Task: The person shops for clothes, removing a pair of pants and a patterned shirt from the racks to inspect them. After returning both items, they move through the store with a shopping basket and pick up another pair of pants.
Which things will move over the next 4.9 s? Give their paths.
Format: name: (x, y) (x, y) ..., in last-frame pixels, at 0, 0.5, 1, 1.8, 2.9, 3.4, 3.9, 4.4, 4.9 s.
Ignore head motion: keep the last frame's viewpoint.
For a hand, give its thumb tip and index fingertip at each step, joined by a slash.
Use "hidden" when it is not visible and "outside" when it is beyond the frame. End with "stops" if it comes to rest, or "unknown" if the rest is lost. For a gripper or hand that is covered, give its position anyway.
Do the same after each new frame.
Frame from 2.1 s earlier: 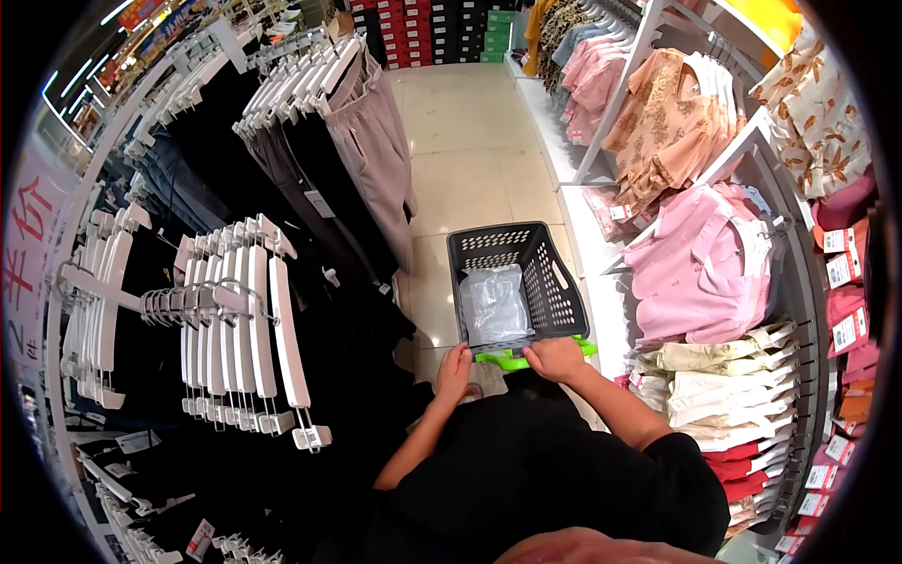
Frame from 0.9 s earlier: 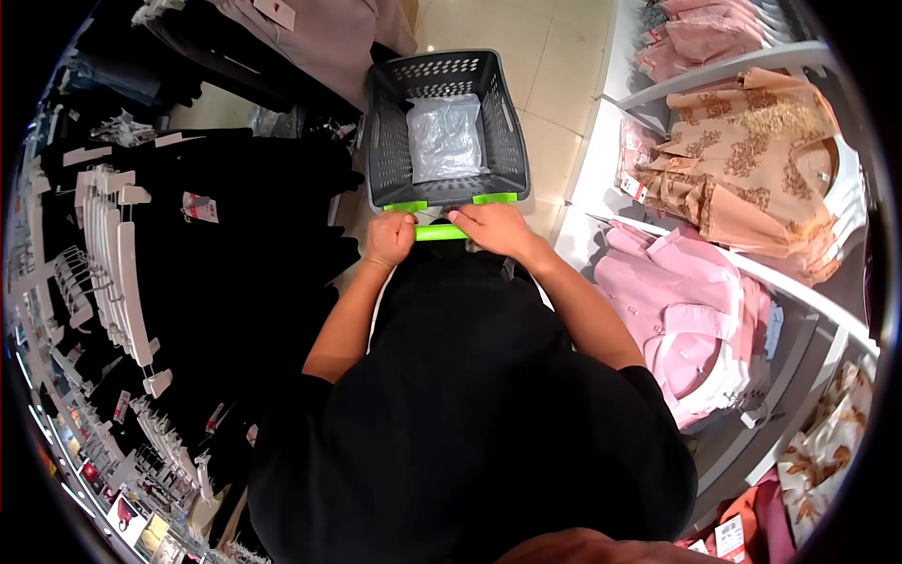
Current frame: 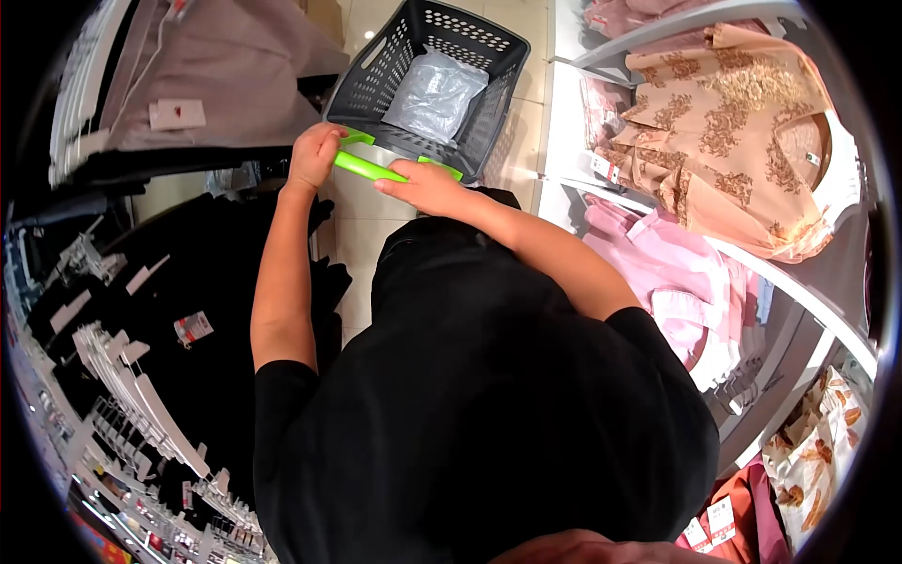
black shopping basket with green handle: (430, 87) (493, 43) (501, 6) outside outside outside outside outside hidden
left hand: (337, 132)/(342, 132) (402, 80)/(391, 91) (424, 28)/(408, 40) outside outside outside outside outside outside
right hand: (378, 186)/(400, 187) (423, 125)/(437, 129) (451, 54)/(456, 72) outside/(475, 22) outside outside outside outside outside

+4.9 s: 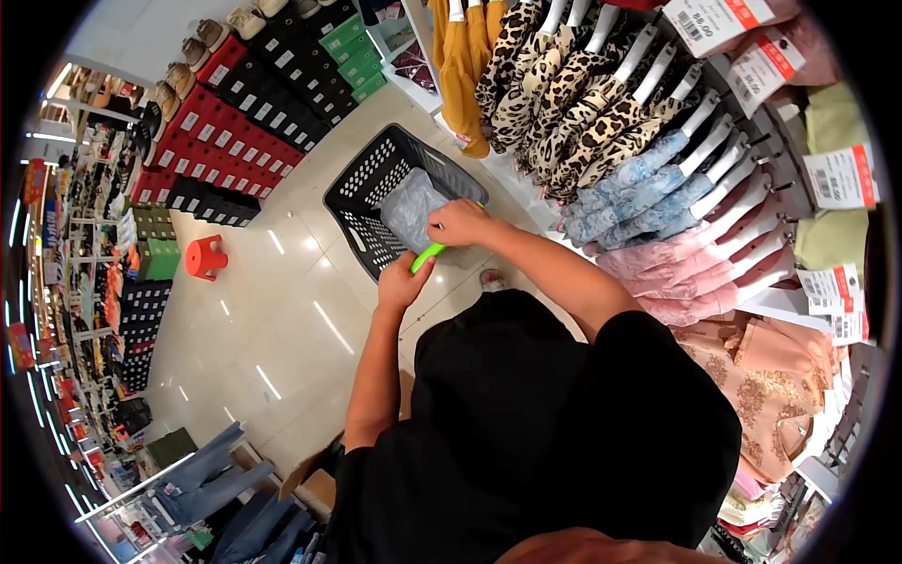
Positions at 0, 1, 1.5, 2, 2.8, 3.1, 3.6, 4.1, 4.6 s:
black shopping basket with green handle: (402, 197) (358, 165) (375, 172) (399, 192) (425, 269) (432, 298) (455, 338) (523, 327) (563, 315)
left hand: (434, 260)/(414, 271) (376, 236)/(362, 239) (360, 252)/(351, 246) (380, 271)/(369, 269) (464, 351)/(445, 350) (474, 386)/(459, 378) (477, 406)/(468, 395) (524, 386)/(507, 383) (541, 380)/(525, 380)
right hand: (430, 231)/(441, 231) (380, 209)/(393, 215) (369, 231)/(381, 237) (390, 249)/(400, 255) (468, 322)/(477, 322) (481, 361)/(489, 361) (486, 382)/(495, 381) (542, 364)/(543, 362) (551, 355)/(551, 353)

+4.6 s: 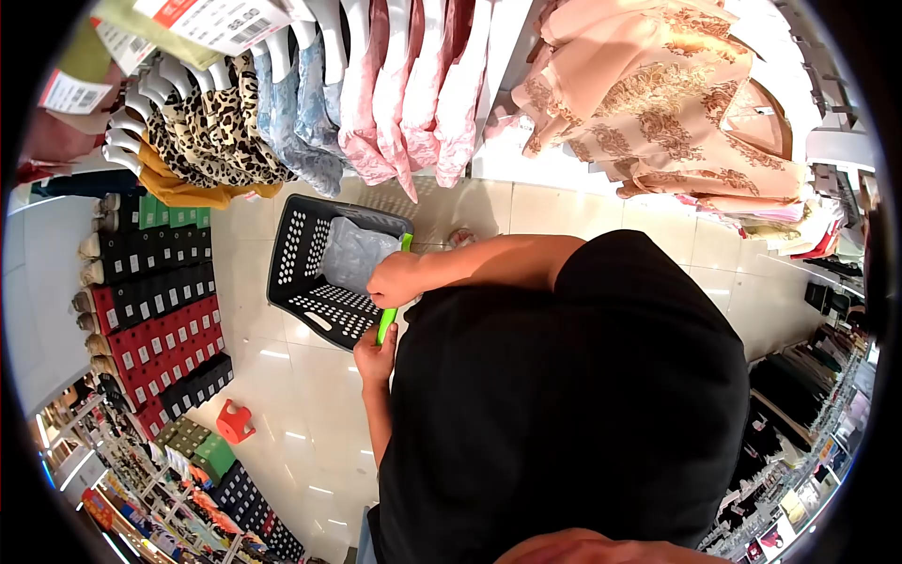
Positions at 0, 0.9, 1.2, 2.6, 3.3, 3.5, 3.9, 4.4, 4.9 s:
black shopping basket with green handle: (338, 269) (368, 336) (393, 344) (520, 327) stops
peach patterned shirt on white hanger: (662, 110) (662, 110) (662, 110) (660, 112) (626, 108) (623, 102) (632, 129) (590, 235) (577, 250)
left hand: (393, 324)/(386, 334) (437, 361)/(429, 366) (460, 364)/(452, 369) (667, 315)/(668, 292) (716, 89)/(722, 42) (706, 94)/(696, 57) (731, 157)/(736, 132) (569, 323)/(549, 309) (552, 341)/(528, 334)
right hand: (378, 299)/(387, 294) (426, 343)/(438, 333) (450, 349)/(458, 339) (763, 221)/(778, 209) (791, 191)/(811, 182) (787, 185)/(805, 177) (787, 208)/(800, 192) (695, 258)/(704, 228) (674, 255)/(679, 227)

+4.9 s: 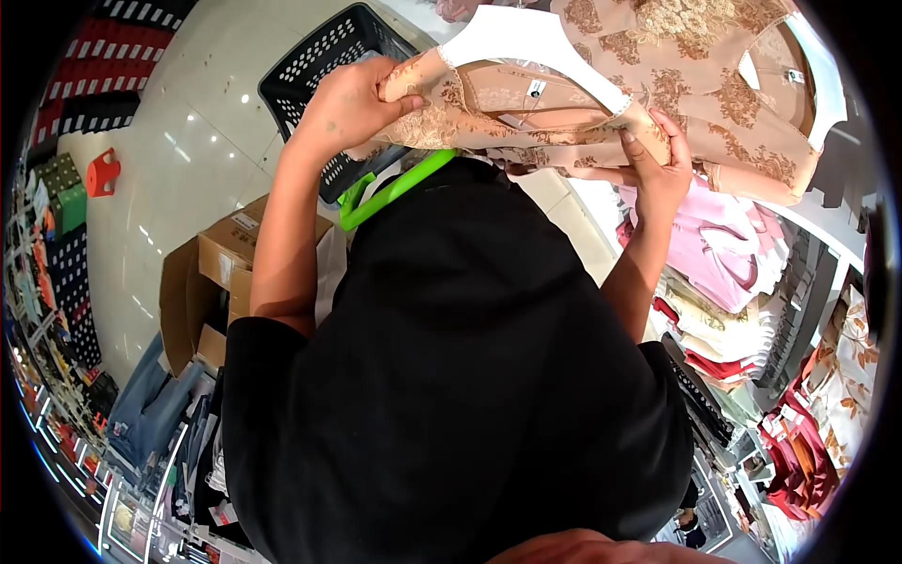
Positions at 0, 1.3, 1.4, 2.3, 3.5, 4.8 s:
peach patterned shirt on white hanger: (507, 130) (506, 135) (502, 132) (492, 67) (524, 141) (536, 148)
left hand: (421, 102)/(400, 82) (428, 95)/(413, 72) (427, 99)/(415, 70) (569, 156)/(562, 116) (471, 125)/(485, 103) (477, 136)/(491, 110)
right hand: (627, 133)/(648, 112) (619, 155)/(640, 130) (610, 167)/(626, 139) (538, 178)/(557, 151) (602, 159)/(618, 145) (665, 204)/(671, 203)

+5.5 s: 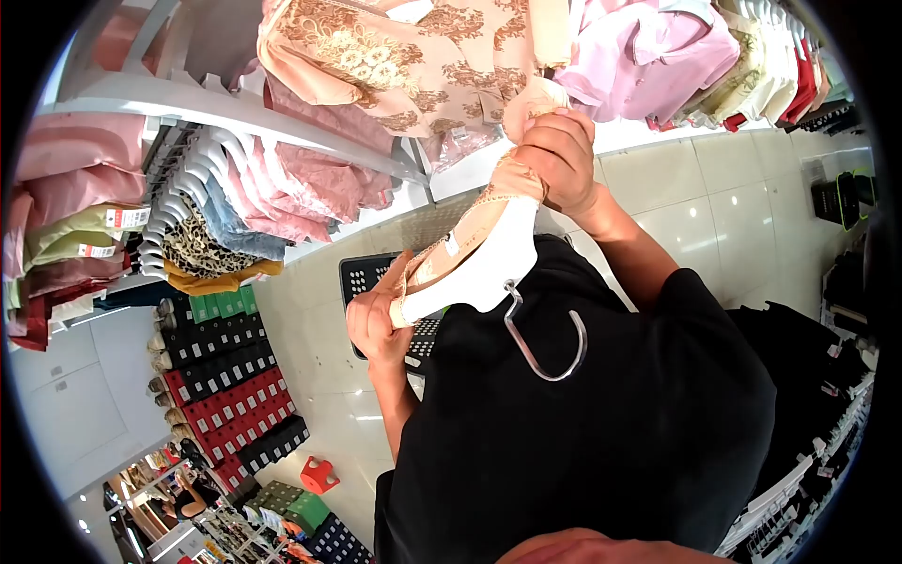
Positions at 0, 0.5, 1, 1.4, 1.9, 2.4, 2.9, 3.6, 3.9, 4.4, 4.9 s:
peach patterned shirt on white hanger: (476, 226) (461, 219) (448, 232) (430, 228) (390, 204) (368, 183) (360, 195) (350, 199) (364, 198) (461, 180) (461, 192)
left hand: (409, 296)/(390, 295) (394, 300)/(379, 300) (402, 294)/(377, 281) (395, 279)/(380, 272) (324, 285)/(316, 286) (263, 301)/(256, 300) (254, 306)/(245, 304) (247, 315)/(233, 311) (299, 283)/(290, 286) (461, 253)/(436, 240) (503, 283)/(486, 239)
right hand: (520, 160)/(520, 154) (493, 144)/(505, 116) (479, 130)/(483, 116) (469, 143)/(460, 126) (457, 125)/(457, 98) (480, 104)/(474, 110) (479, 135)/(471, 117) (494, 135)/(492, 129) (493, 138)/(489, 123) (439, 230)/(428, 211) (497, 167)/(464, 138)

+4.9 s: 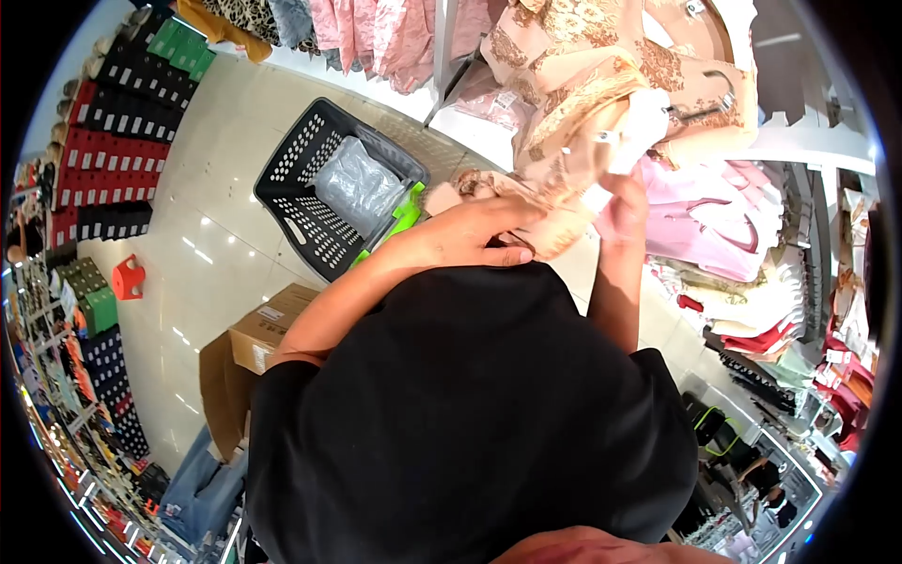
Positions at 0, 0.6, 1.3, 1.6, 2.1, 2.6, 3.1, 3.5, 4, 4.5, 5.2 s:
peach patterned shirt on white hanger: (564, 162) (588, 187) (537, 184) (499, 127) (471, 104) (480, 99) (474, 105) (450, 96) (437, 87) (432, 95) (450, 139)
left hand: (526, 256)/(540, 211) (534, 133)/(528, 56) (566, 123)/(534, 77) (466, 10)/outside outside outside outside outside outside outside (411, 86)/(360, 88)
right hand: (606, 179)/(600, 134) (670, 216)/(649, 154) (617, 202)/(601, 157) (556, 197)/(544, 168) (583, 158)/(562, 140) (623, 164)/(614, 146) (548, 186)/(550, 158) (495, 189)/(497, 173) (468, 179)/(466, 176) (480, 195)/(482, 190) (521, 157)/(508, 161)

